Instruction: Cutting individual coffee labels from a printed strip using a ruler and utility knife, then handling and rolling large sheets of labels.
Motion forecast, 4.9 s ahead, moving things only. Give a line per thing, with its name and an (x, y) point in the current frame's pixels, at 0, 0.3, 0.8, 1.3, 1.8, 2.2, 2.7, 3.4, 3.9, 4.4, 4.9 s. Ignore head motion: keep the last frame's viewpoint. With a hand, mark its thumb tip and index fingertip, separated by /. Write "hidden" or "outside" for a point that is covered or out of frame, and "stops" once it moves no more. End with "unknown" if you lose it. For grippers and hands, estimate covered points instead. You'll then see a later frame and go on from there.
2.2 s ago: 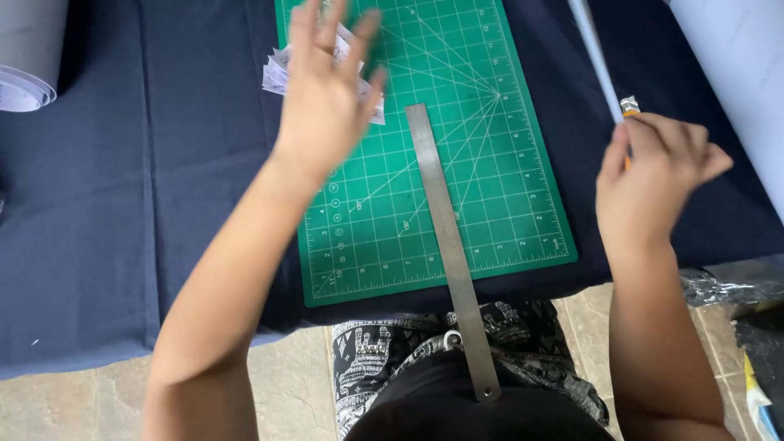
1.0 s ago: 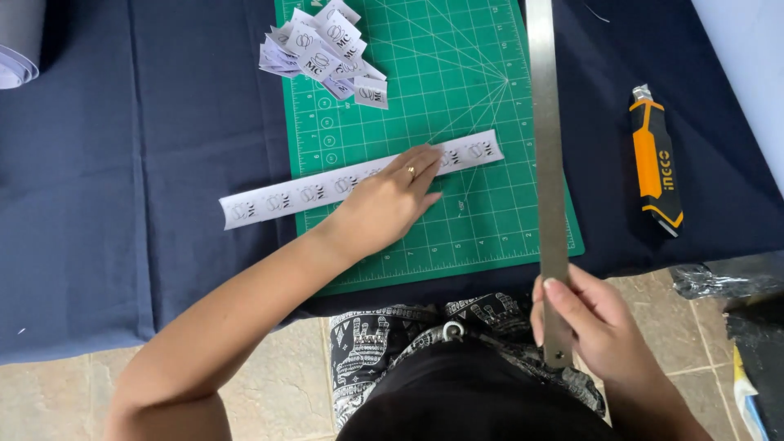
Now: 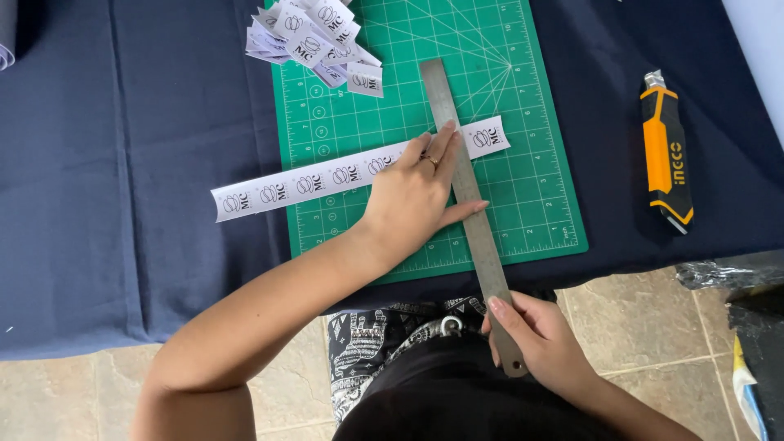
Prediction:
orange and black utility knife: (666, 153) (666, 153) (666, 153) (666, 153) (666, 153) (666, 153) (610, 155) (499, 163) (496, 169) (509, 205) (572, 100)
right hand: (494, 301)/(485, 334) (498, 298)/(487, 333) (503, 297)/(489, 332) (504, 295)/(491, 332) (502, 297)/(488, 332) (665, 172)/(712, 158) (638, 172)/(642, 128) (520, 185)/(507, 151) (516, 199)/(502, 158) (535, 241)/(516, 197) (516, 146)/(532, 144)

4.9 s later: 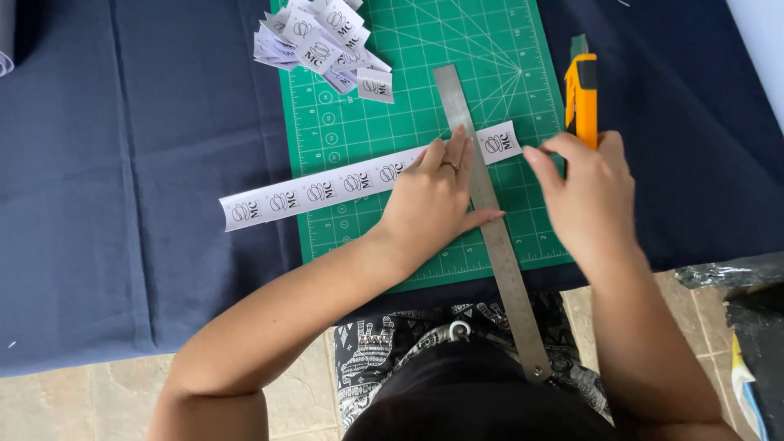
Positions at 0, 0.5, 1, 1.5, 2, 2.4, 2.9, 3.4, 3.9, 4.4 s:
steel ruler: (489, 220) (488, 219) (490, 220) (489, 220) (491, 219) (490, 217) (490, 216) (486, 215) (468, 220) (462, 223)
orange and black utility knife: (583, 108) (571, 84) (575, 85) (514, 174) (509, 171) (509, 183) (537, 226) (524, 272) (500, 284) (501, 287)
printed label strip: (370, 178) (368, 177) (370, 177) (368, 177) (368, 177) (368, 178) (351, 183) (347, 182) (361, 183) (362, 182)
left hand: (501, 220)/(469, 139) (500, 213)/(467, 144) (500, 216)/(466, 143) (499, 216)/(471, 137) (502, 213)/(471, 133) (501, 213)/(470, 136) (499, 212)/(467, 138) (419, 174)/(430, 160) (458, 194)/(451, 144) (467, 211)/(438, 152)
right hand: (526, 154)/(541, 151) (514, 135)/(527, 141) (525, 131)/(535, 103) (518, 201)/(517, 149) (512, 199)/(507, 146) (516, 218)/(510, 162) (548, 260)/(537, 198) (512, 317)/(533, 300) (482, 330)/(497, 309) (485, 335)/(492, 311)

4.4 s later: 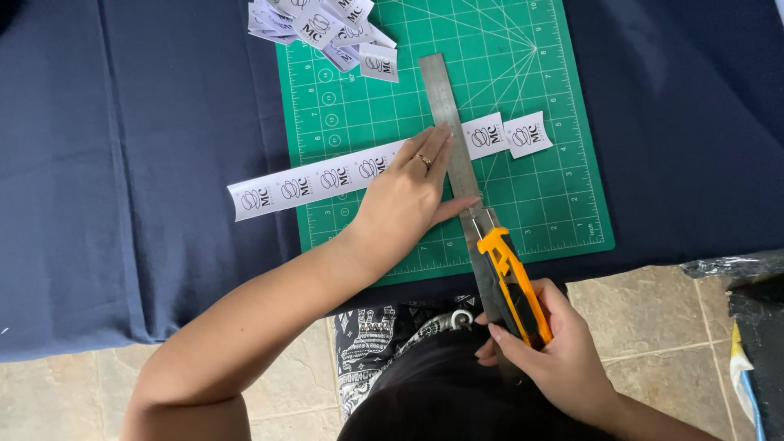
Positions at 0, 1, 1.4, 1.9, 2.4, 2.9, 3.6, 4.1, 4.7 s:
steel ruler: (472, 213) (475, 221) (473, 219) (475, 216) (476, 216) (473, 219) (473, 223) (482, 218) (491, 210)
orange and black utility knife: (511, 281) (535, 189) (504, 173) (499, 175) (515, 218) (595, 132) (489, 61) (646, 30) (523, 266)
printed label strip: (366, 168) (365, 170) (364, 170) (365, 168) (350, 171) (347, 175) (345, 173) (356, 160) (377, 151)
cut MC label: hidden hidden hidden hidden (485, 135) (485, 135) (486, 136) (524, 104) (524, 104)
left hand: (477, 201)/(448, 137) (476, 202)/(448, 135) (476, 201)/(448, 132) (480, 205)/(450, 131) (476, 210)/(444, 140) (477, 204)/(445, 129) (477, 203)/(444, 130) (483, 203)/(458, 130) (440, 173)/(435, 135)
right hand: (493, 329)/(500, 305) (525, 223)/(554, 154) (507, 203)/(504, 145) (503, 210)/(498, 150) (520, 254)/(512, 189) (559, 196)/(579, 186) (489, 127)/(496, 86) (585, 97)/(613, 72) (495, 327)/(514, 290)

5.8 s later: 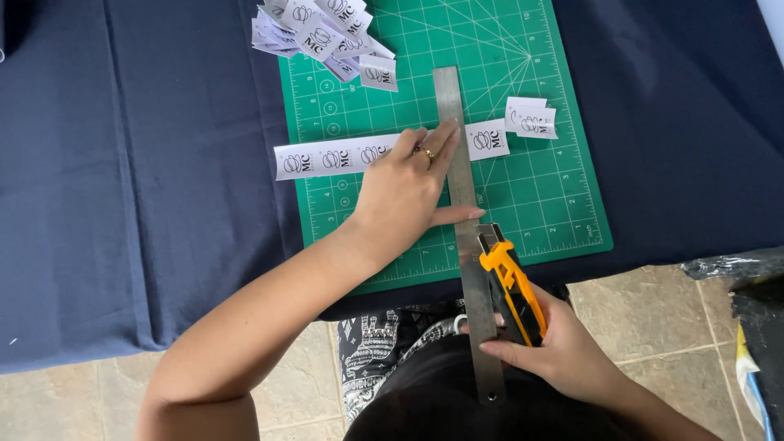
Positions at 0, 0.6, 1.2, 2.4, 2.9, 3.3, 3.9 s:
steel ruler: (468, 233) (469, 233) (469, 235) (473, 226) (468, 233) (470, 237) (505, 211)
orange and black utility knife: (512, 287) (512, 286) (517, 175) (509, 210) (531, 228) (475, 162) (598, 228)
printed label strip: (387, 151) (388, 152) (388, 153) (373, 152) (366, 152) (371, 153) (400, 139)
cut MC label: hidden hidden hidden (487, 139) (487, 139) (489, 133) (534, 113)
left hand: (481, 217)/(452, 135) (482, 219)/(453, 132) (485, 222)/(453, 133) (483, 228)/(453, 125) (468, 187)/(443, 107) (459, 232)/(448, 148) (504, 209)/(483, 114)
right hand: (482, 343)/(478, 299) (488, 343)/(491, 287) (520, 200)/(519, 151) (510, 243)/(510, 191) (515, 285)/(535, 274) (475, 209)/(490, 138) (564, 272)/(573, 264)

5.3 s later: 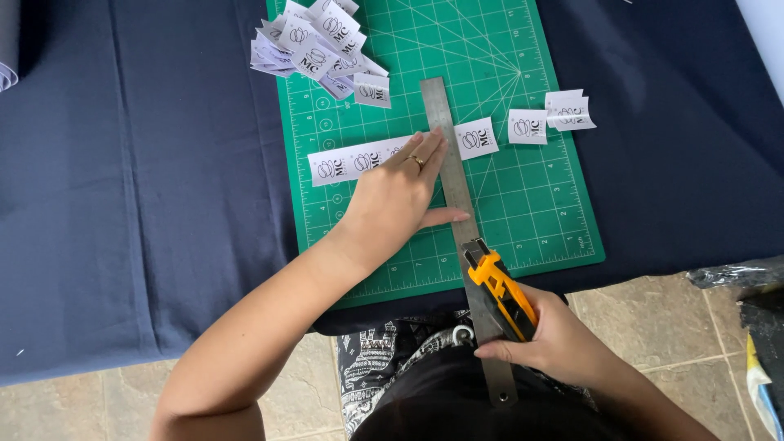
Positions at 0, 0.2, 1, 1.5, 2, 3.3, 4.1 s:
orange and black utility knife: (500, 292) (498, 289) (486, 171) (482, 169) (499, 219) (487, 202) (490, 130)
left hand: (467, 218)/(441, 140) (466, 218)/(440, 143) (465, 219)/(439, 142) (465, 217)/(441, 141) (463, 220)/(442, 138) (464, 220)/(442, 138) (468, 199)/(469, 162)
right hand: (476, 352)/(478, 310) (476, 348)/(479, 311) (486, 195)/(480, 135) (482, 196)/(473, 134) (501, 246)/(486, 184) (489, 232)/(477, 168) (483, 175)/(498, 153)

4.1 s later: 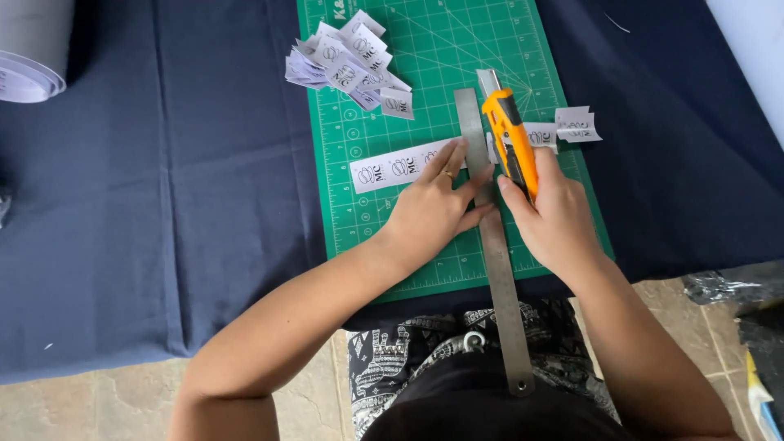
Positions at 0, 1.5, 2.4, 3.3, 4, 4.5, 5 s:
orange and black utility knife: (511, 140) (533, 284) (558, 282) (562, 271) (518, 173) (518, 181) (553, 218)
printed label strip: (419, 164) (452, 159) (454, 159) (454, 158) (448, 158) (449, 159) (428, 163)
left hand: (489, 203)/(491, 169) (503, 234)/(474, 143) (507, 243)/(477, 144) stops
right hand: (504, 180)/(519, 160) (497, 330)/(508, 305) (513, 321)/(530, 315) (535, 307)/(556, 304) (525, 198)/(516, 147) (526, 210)/(517, 157) (561, 253)/(550, 191)

